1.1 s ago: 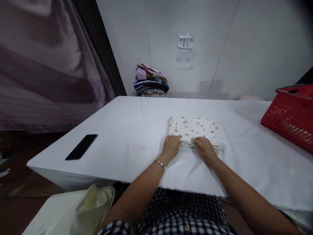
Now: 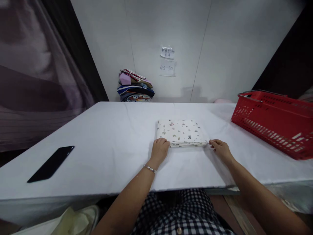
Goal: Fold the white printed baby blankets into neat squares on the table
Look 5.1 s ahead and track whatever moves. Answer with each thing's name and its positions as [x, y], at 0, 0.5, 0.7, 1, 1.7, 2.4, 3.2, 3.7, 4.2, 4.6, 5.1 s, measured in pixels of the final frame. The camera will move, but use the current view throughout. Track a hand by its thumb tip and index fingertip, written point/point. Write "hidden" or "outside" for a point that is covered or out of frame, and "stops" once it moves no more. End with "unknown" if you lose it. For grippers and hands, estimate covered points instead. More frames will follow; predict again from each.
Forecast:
left hand: [168, 145]/[170, 145] [168, 145]/[170, 145] [168, 145]/[170, 145] [168, 146]/[171, 145] [168, 146]/[171, 144] [168, 146]/[171, 144] [163, 145]/[163, 142] [158, 143]/[159, 143] [162, 147]/[161, 141] [157, 144]/[160, 141] [167, 140]/[167, 133]
right hand: [210, 141]/[209, 143] [202, 141]/[207, 144] [203, 140]/[207, 143] [203, 142]/[208, 145] [202, 142]/[207, 145] [203, 134]/[206, 136] [201, 142]/[206, 147] [194, 147]/[191, 139] stops

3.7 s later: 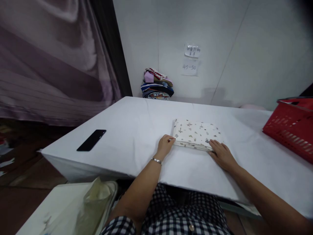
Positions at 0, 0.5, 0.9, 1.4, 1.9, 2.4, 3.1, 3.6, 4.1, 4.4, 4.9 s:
white printed baby blanket: [197, 134] [197, 134] [198, 135] [199, 135] [197, 135] [197, 134] [195, 138] [195, 138] [197, 138] [194, 136] [185, 131]
left hand: [174, 139]/[175, 140] [177, 144]/[176, 138] [173, 141]/[176, 138] [183, 138]/[183, 131] [187, 142]/[185, 136] [184, 129]/[180, 129] [179, 137]/[171, 130] [179, 136]/[171, 130] [179, 137]/[171, 131] [176, 132]/[168, 123] [168, 133]/[166, 130]
right hand: [210, 151]/[208, 142] [210, 152]/[208, 142] [210, 152]/[208, 142] [210, 152]/[207, 142] [202, 135]/[202, 128] [204, 136]/[205, 131] [196, 132]/[196, 126] [193, 132]/[193, 126] [215, 139]/[219, 134] [211, 138]/[215, 131] [200, 137]/[197, 135]

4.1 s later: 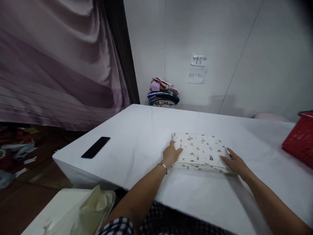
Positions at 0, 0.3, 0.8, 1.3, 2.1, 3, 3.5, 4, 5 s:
white printed baby blanket: [202, 151] [197, 149] [188, 144] stops
left hand: [181, 149]/[173, 141] [178, 143]/[170, 134] [169, 145]/[167, 141] [176, 152]/[177, 151] [177, 152]/[179, 152] [177, 152]/[179, 153] [178, 151]/[179, 153] [178, 152]/[179, 154] [179, 154]/[180, 154]
right hand: [222, 154]/[227, 148] [216, 153]/[222, 145] [203, 151]/[201, 148] [192, 154]/[189, 155] [195, 153]/[191, 154] [191, 154]/[188, 154] [191, 155]/[188, 153] [193, 154]/[189, 154] [191, 157]/[188, 155]

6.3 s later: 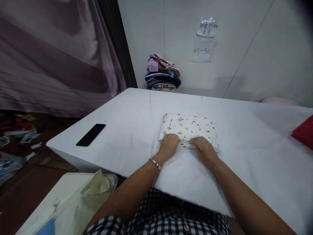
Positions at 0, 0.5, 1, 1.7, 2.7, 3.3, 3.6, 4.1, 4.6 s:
left hand: [178, 141]/[178, 143] [179, 141]/[178, 143] [179, 141]/[179, 142] [182, 144]/[182, 140] [182, 145]/[181, 142] [178, 142]/[181, 142] [182, 144]/[185, 143] stops

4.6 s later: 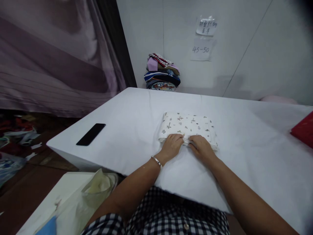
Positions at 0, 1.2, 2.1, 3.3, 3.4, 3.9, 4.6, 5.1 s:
left hand: [182, 142]/[183, 143] [181, 142]/[182, 143] [181, 142]/[181, 142] [182, 141]/[183, 143] [182, 141]/[183, 143] [181, 142]/[183, 143] [175, 141]/[178, 139] [168, 140]/[173, 137]
right hand: [191, 144]/[188, 141] [192, 144]/[188, 140] [193, 142]/[189, 139] [191, 143]/[188, 137] [193, 143]/[188, 137] [199, 145]/[191, 138] stops

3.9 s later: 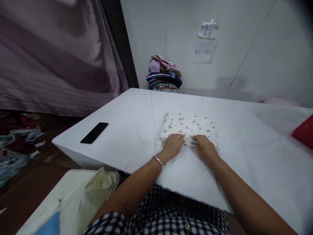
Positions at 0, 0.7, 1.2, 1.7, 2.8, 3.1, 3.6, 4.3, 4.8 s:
left hand: [182, 142]/[184, 143] [176, 141]/[179, 139] [169, 140]/[175, 137] [174, 142]/[181, 138] [182, 144]/[190, 141] stops
right hand: [200, 145]/[192, 138] [200, 145]/[192, 139] [200, 145]/[193, 141] [199, 145]/[191, 142] [222, 149]/[221, 149] [216, 143]/[219, 151] [216, 145]/[222, 150] [213, 146]/[218, 150] [214, 142]/[219, 146]

